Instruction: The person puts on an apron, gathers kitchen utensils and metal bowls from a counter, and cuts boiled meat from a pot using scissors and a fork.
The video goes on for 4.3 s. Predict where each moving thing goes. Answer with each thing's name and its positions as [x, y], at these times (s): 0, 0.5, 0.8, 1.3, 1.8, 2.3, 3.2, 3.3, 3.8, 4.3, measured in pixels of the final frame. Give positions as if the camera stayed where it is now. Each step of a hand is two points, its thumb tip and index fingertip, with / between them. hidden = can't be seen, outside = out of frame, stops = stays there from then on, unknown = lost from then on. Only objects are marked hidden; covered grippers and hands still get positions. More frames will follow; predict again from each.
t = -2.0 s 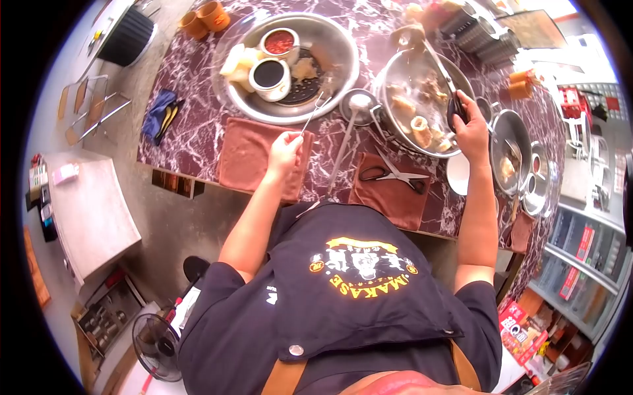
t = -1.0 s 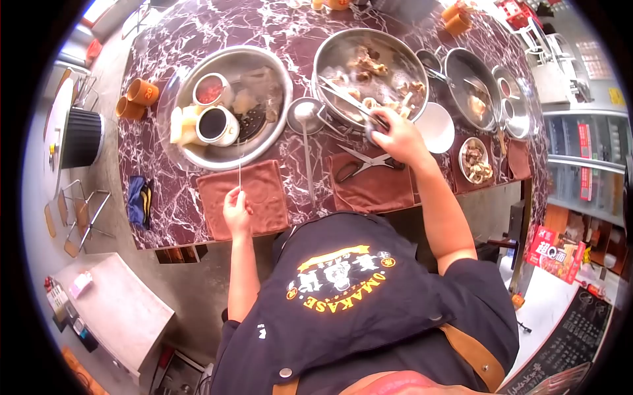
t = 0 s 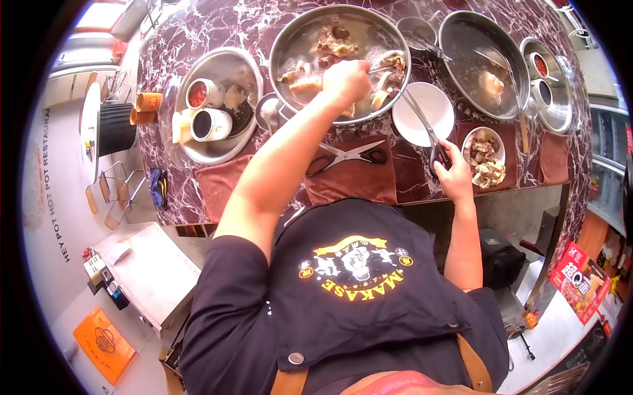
black-handled kitchen scissors: [427, 130] [426, 126] [398, 124] [399, 115] [412, 116] [390, 117] [340, 92] [336, 91] [323, 111] [324, 101]
long metal fork: [378, 70] [339, 74] [328, 93] [316, 109] [309, 128] [286, 99] [274, 128] [268, 125] [275, 105] [277, 103]
hollow marrow bone: [339, 99] [339, 99] [339, 101] [338, 102] [336, 103] [328, 76] stops
left hand: [364, 75]/[366, 72] [324, 94]/[331, 90] [317, 112]/[321, 109] [304, 128]/[304, 123] [291, 147]/[292, 142] [278, 112]/[280, 109] [265, 156]/[268, 152] [259, 149]/[263, 146] [271, 122]/[275, 117] [270, 119]/[274, 116]
right hand: [436, 162]/[441, 143] [433, 156]/[438, 136] [407, 155]/[414, 133] [408, 142]/[414, 126] [421, 145]/[426, 126] [415, 149]/[415, 121] [363, 108]/[359, 99] [358, 104]/[355, 95] [347, 113]/[333, 125] [349, 135]/[338, 100]

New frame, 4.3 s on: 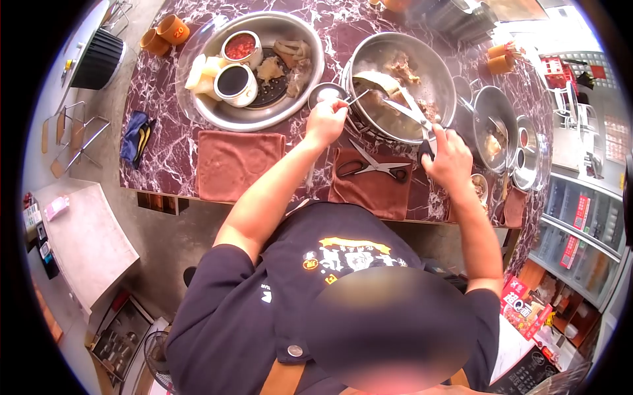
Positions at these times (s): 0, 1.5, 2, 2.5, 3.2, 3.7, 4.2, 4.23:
black-handled kitchen scissors: [420, 120] [287, 41] [290, 63] [435, 146] [416, 127] [431, 108] [433, 138] [433, 138]
long metal fork: [357, 98] [226, 126] [235, 119] [288, 107] [341, 121] [369, 92] [381, 71] [381, 70]
large wrinkled sheet of tripe: hidden hidden hidden hidden [378, 77] [388, 82] [398, 75] [398, 74]
flat slice of boiled meat: [376, 82] [279, 50] [270, 37] stops
left hand: [345, 109]/[345, 107] [218, 153]/[218, 148] [225, 144]/[225, 139] [269, 132]/[271, 126] [318, 142]/[319, 136] [360, 97]/[359, 96] [359, 82]/[363, 80] [361, 82]/[366, 80]
right hand: [428, 154]/[437, 127] [296, 44]/[296, 41] [296, 76]/[303, 66] [446, 167]/[446, 153] [428, 137]/[423, 131] [441, 118]/[434, 115] [441, 164]/[439, 152] [440, 164]/[439, 152]

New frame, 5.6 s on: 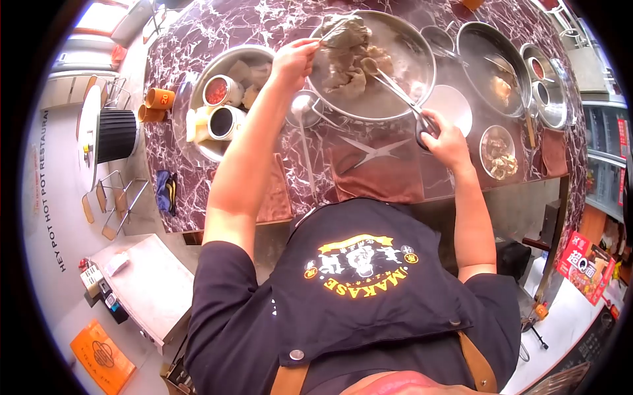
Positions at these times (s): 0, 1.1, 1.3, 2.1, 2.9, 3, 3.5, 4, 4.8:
black-handled kitchen scissors: [408, 103] [417, 63] [400, 56] [363, 29] [378, 37] [383, 40] [391, 35] [378, 35] [386, 82]
long metal fork: [330, 33] [332, 70] [333, 60] [318, 77] [311, 83] [311, 82] [293, 76] [328, 84] [318, 90]
large wrinkled sheet of tripe: [345, 49] [361, 59] [359, 57] [352, 57] [350, 58] [351, 58] [355, 56] [358, 57] [373, 45]
left hand: [317, 43]/[322, 43] [325, 85]/[329, 83] [329, 75]/[332, 71] [312, 101]/[316, 95] [306, 108]/[310, 99] [305, 107]/[309, 99] [281, 97]/[286, 89] [321, 103]/[320, 99] [311, 114]/[314, 108]
right hand: [424, 135]/[425, 114] [440, 87]/[440, 67] [435, 76]/[417, 44] [394, 21]/[365, 17] [410, 37]/[391, 31] [415, 40]/[389, 30] [426, 36]/[405, 27] [404, 37]/[390, 28] [412, 105]/[403, 84]

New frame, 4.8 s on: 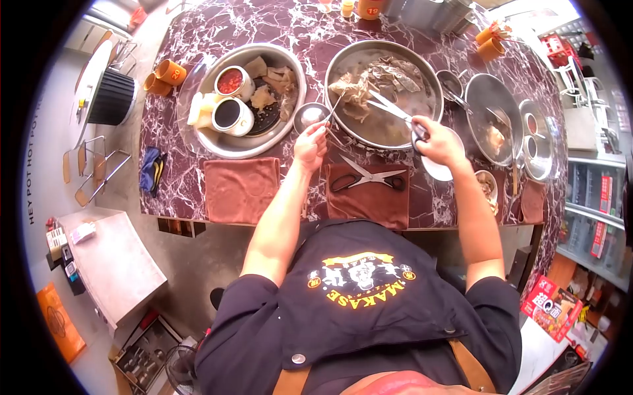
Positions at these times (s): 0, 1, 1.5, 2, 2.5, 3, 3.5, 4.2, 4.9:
black-handled kitchen scissors: [401, 115] [381, 121] [424, 124] [438, 124] [471, 110] [570, 138] [565, 166] [540, 156] [555, 162]
long metal fork: [334, 107] [343, 106] [380, 125] [373, 151] [366, 164] [388, 167] [382, 196] [375, 298] [346, 276]
beige folded chunk of tripe: [351, 96] [350, 95] [389, 97] [401, 94] [434, 75] [563, 110] [564, 146] hidden hidden
left hand: [322, 128]/[326, 123] [328, 117]/[328, 114] [371, 149]/[370, 144] [361, 181]/[360, 176] [358, 194]/[356, 187] [389, 192]/[386, 185] [385, 214]/[380, 210] [385, 302]/[382, 302] [357, 283]/[355, 282]
right hand: [419, 140]/[415, 120] [393, 140]/[392, 123] [442, 146]/[436, 128] [453, 154]/[453, 133] [476, 141]/[482, 120] [562, 158]/[572, 148] [561, 177]/[568, 170] [540, 159]/[540, 157] [556, 183]/[556, 181]

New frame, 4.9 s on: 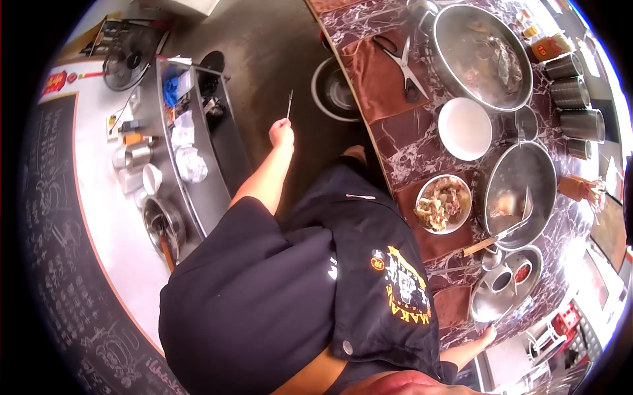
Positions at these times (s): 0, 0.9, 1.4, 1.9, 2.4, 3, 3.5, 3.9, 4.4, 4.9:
black-handled kitchen scissors: [497, 321] [496, 68] [494, 78] [511, 106] [508, 113] [485, 97] [473, 112] [464, 123] [519, 107] [529, 100]
long metal fork: [290, 105] [319, 10] [498, 50] [497, 40] [486, 12] outside [291, 78] [284, 65] [261, 155] [282, 49]
large wrinkled sheet of tripe: [504, 63] [504, 63] [504, 59] [513, 50] [505, 23] outside [310, 74] stops
left hand: [287, 120]/[287, 119] [308, 16]/[310, 15] [487, 45]/[485, 43] [481, 40]/[485, 40] [466, 14]/[471, 16] [323, 7]/[331, 3] [288, 84]/[290, 83] [281, 73]/[283, 74] [257, 161]/[258, 163] [280, 66]/[281, 67]
right hand: [477, 332]/[478, 334] [488, 80]/[505, 81] [484, 98]/[499, 90] [503, 144]/[516, 128] [499, 146]/[511, 133] [481, 135]/[492, 118] [461, 127]/[477, 114] [451, 142]/[471, 130] [510, 138]/[523, 126] [531, 109]/[533, 111]

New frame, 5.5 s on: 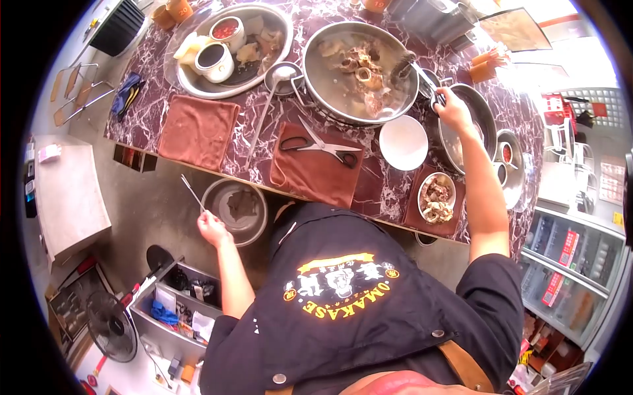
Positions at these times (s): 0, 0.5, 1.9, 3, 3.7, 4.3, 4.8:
black-handled kitchen scissors: [428, 82] [408, 75] [407, 94] [410, 53] [401, 60] [313, 14] [365, 30]
long metal fork: [193, 194] [182, 145] [230, 83] [232, 111] [222, 126] [210, 115] [226, 87]
dark gray piece of tripe: [403, 67] [392, 56] [247, 81] stops
small scrap of boiled meat: hidden hidden hidden hidden [374, 35] [280, 10] hidden
left hand: [204, 211]/[207, 212] [187, 166]/[188, 166] [216, 90]/[219, 88] [224, 131]/[225, 125] [221, 150]/[218, 144] [205, 136]/[206, 131] [215, 111]/[217, 106]
right hand: [436, 104]/[439, 91] [414, 103]/[418, 85] [410, 114]/[413, 110] [415, 76]/[419, 61] [412, 83]/[413, 68] [329, 27]/[327, 17] [377, 48]/[378, 35]

